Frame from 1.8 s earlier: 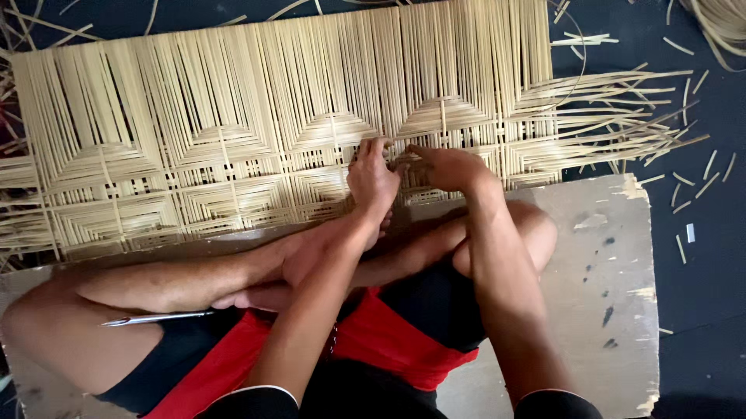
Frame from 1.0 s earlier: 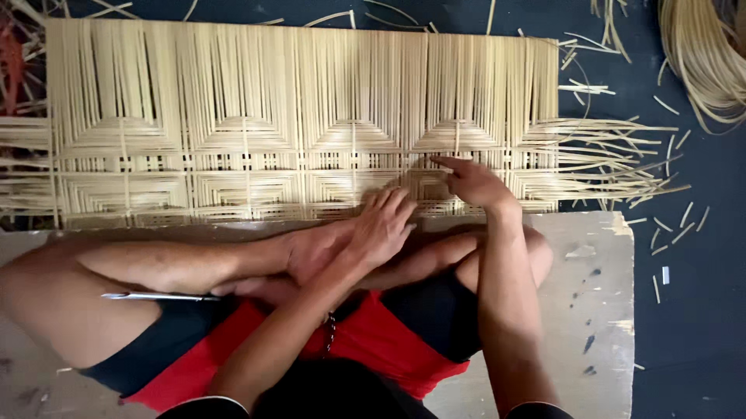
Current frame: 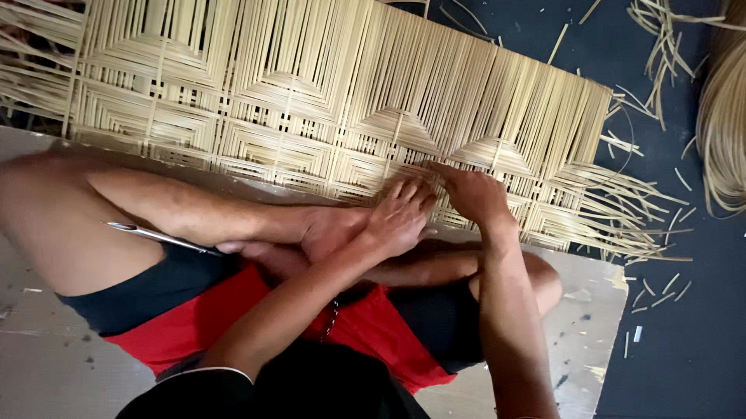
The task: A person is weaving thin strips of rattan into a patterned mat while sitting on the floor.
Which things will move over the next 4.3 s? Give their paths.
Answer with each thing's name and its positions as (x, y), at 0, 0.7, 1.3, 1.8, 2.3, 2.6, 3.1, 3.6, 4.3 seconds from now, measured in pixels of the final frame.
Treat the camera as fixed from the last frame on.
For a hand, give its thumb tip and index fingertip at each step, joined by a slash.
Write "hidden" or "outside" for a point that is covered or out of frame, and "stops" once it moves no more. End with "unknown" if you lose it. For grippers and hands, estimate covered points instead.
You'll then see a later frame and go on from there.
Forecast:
thin rattan strip: (422, 170) (421, 173) (419, 171) (415, 169) (414, 168) (412, 167) stops
left hand: (432, 232)/(434, 197) (426, 230)/(428, 202) (422, 220)/(424, 198) (425, 221)/(419, 200) (420, 222)/(419, 197) (422, 225)/(420, 199) (423, 223)/(421, 196) (429, 227)/(422, 195) (396, 178)/(392, 163)
right hand: (442, 178)/(429, 162) (438, 180)/(429, 163) (437, 177)/(426, 164) (432, 178)/(421, 163) (434, 176)/(418, 165) (435, 176)/(419, 163) (424, 176)/(414, 164) (426, 170)/(422, 168) (437, 171)/(412, 160)

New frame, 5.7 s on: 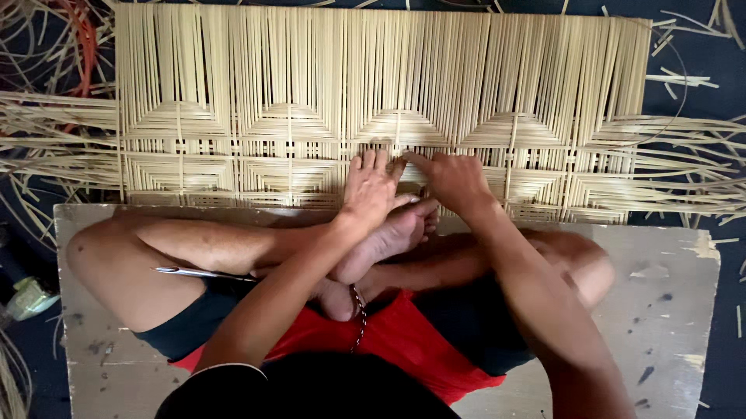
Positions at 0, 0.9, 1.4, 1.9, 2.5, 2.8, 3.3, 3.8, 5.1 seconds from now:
thin rattan strip: (401, 161) (400, 159) (401, 160) (401, 159) (401, 159) (401, 159) (404, 153) (401, 157) (381, 163)
left hand: (412, 202)/(401, 165) (405, 193)/(401, 164) (403, 189)/(406, 160) (390, 165)/(392, 148) (392, 170)/(391, 147) (393, 168)/(390, 148) (391, 169)/(390, 149) (344, 205)/(346, 182) (388, 215)/(382, 190)
right hand: (430, 168)/(400, 156) (436, 171)/(403, 154) (435, 171)/(404, 152) (424, 172)/(405, 154) (421, 171)/(404, 154) (421, 172)/(406, 154) (425, 171)/(412, 151) (420, 171)/(405, 150) (397, 169)/(386, 164)

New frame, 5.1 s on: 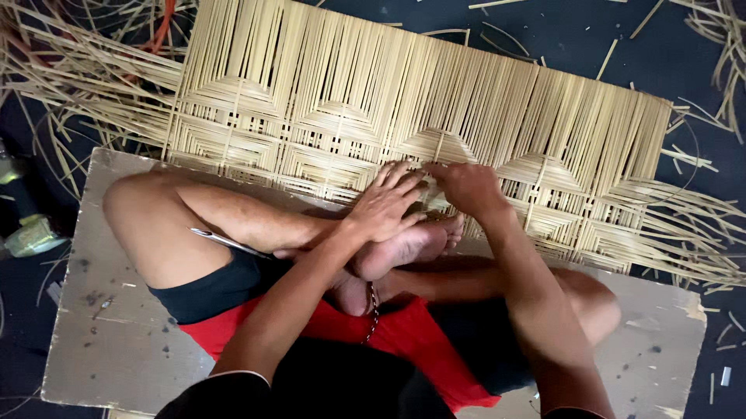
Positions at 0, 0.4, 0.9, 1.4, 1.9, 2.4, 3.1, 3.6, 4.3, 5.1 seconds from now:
thin rattan strip: (424, 171) (429, 168) (429, 170) (428, 170) (426, 168) (424, 168) (419, 169) (411, 169) (408, 170) (404, 170)
left hand: (422, 220)/(419, 197) (427, 217)/(425, 189) (424, 219)/(419, 196) (425, 219)/(425, 189) (427, 217)/(426, 189) (425, 217)/(424, 188) (422, 207)/(415, 183) (408, 194)/(404, 180) (406, 189)/(402, 178) (395, 185)/(390, 179)
right hand: (439, 180)/(428, 173) (447, 168)/(433, 163) (452, 177)/(432, 169) (449, 178)/(431, 174) (443, 176)/(426, 168) (441, 173)/(426, 165) (435, 175)/(424, 167) (424, 178)/(427, 171) (429, 178)/(414, 171) (434, 175)/(410, 167)

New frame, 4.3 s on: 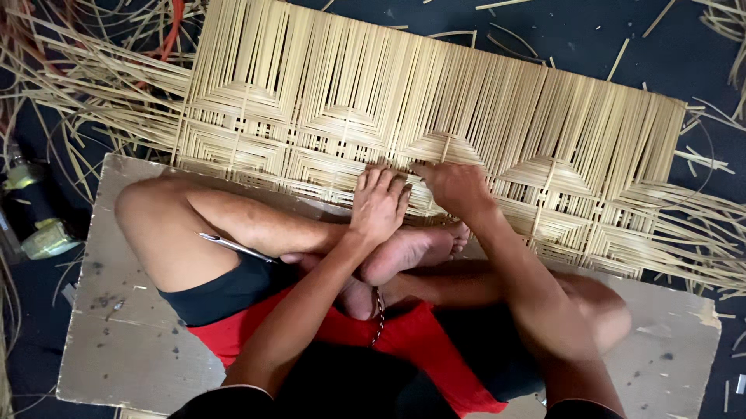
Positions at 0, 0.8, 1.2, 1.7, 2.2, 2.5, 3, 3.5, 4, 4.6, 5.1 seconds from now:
thin rattan strip: (410, 175) (407, 174) (400, 174) (400, 175) (398, 175) (398, 176) (390, 172) (379, 158) (376, 156) (295, 134) (272, 125)
left hand: (408, 194)/(404, 183) (398, 190)/(393, 183) (380, 184)/(378, 181) (384, 185)/(384, 180) (383, 185)/(383, 181) (383, 184)/(383, 182) (373, 175)/(375, 165) (367, 179)/(370, 162) (367, 176)/(369, 162) (265, 150)/(269, 133) (252, 124)/(251, 116)
right hand: (432, 182)/(417, 175) (437, 180)/(413, 171) (436, 174)/(412, 167) (438, 179)/(414, 168) (436, 178)/(420, 171) (428, 174)/(410, 164) (413, 179)/(400, 161) (389, 171)/(391, 163) (387, 170)/(386, 165) (335, 162)/(331, 145) (308, 160)/(310, 141)

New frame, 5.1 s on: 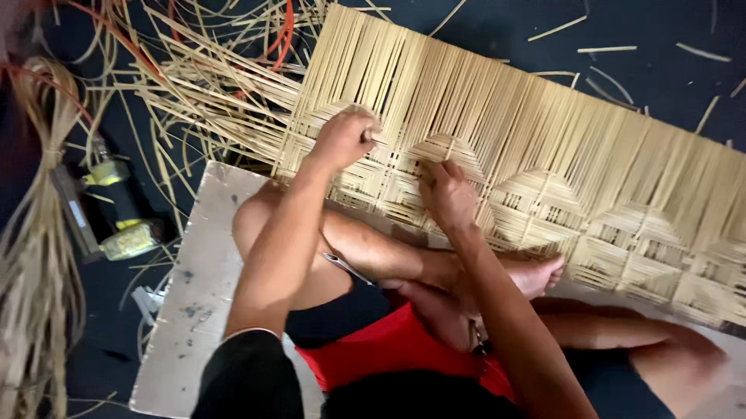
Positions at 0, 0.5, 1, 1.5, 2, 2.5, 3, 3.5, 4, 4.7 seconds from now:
thin rattan strip: (392, 149) (360, 131) (283, 111) (279, 109) (288, 119) (293, 118) (293, 118) (295, 116) (296, 118) (269, 95)
left hand: (375, 147)/(375, 138) (343, 121)/(350, 114) (266, 102)/(267, 100) (268, 103)/(271, 105) (282, 110)/(285, 115) (285, 112)/(285, 121) (284, 114)/(288, 117) (292, 116)/(290, 119) (291, 118)/(293, 120) (267, 87)/(270, 92)
right hand: (420, 185)/(424, 167) (393, 188)/(399, 165) (356, 173)/(357, 145) (312, 160)/(309, 133) (302, 180)/(295, 169) (304, 183)/(304, 173) (305, 182)/(297, 162) (300, 174)/(302, 155) (304, 180)/(299, 154) (313, 182)/(305, 160)

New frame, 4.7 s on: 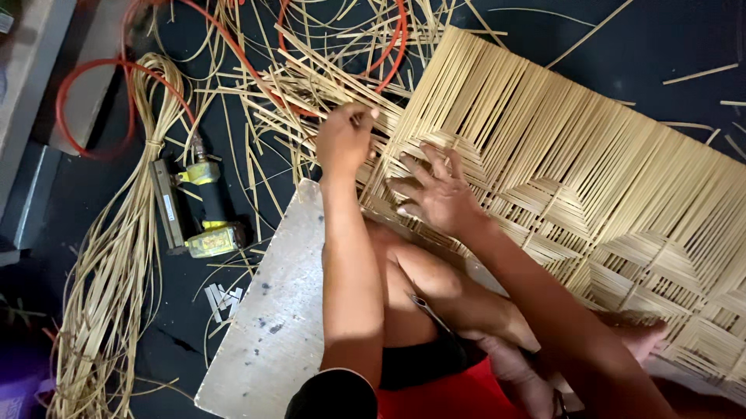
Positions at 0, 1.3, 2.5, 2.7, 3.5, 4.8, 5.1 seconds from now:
thin rattan strip: (375, 121) (391, 145) (396, 146) stops
left hand: (376, 114)/(376, 118) (395, 148)/(385, 146) (398, 146)/(387, 142) (399, 146)/(387, 141) (401, 143)/(387, 139) (402, 147)/(387, 157) (398, 144)/(387, 154)
right hand: (401, 213)/(396, 189) (404, 218)/(399, 190) (412, 221)/(406, 190) (414, 210)/(420, 180) (409, 218)/(405, 203) (419, 191)/(422, 168) (420, 194)/(426, 168)

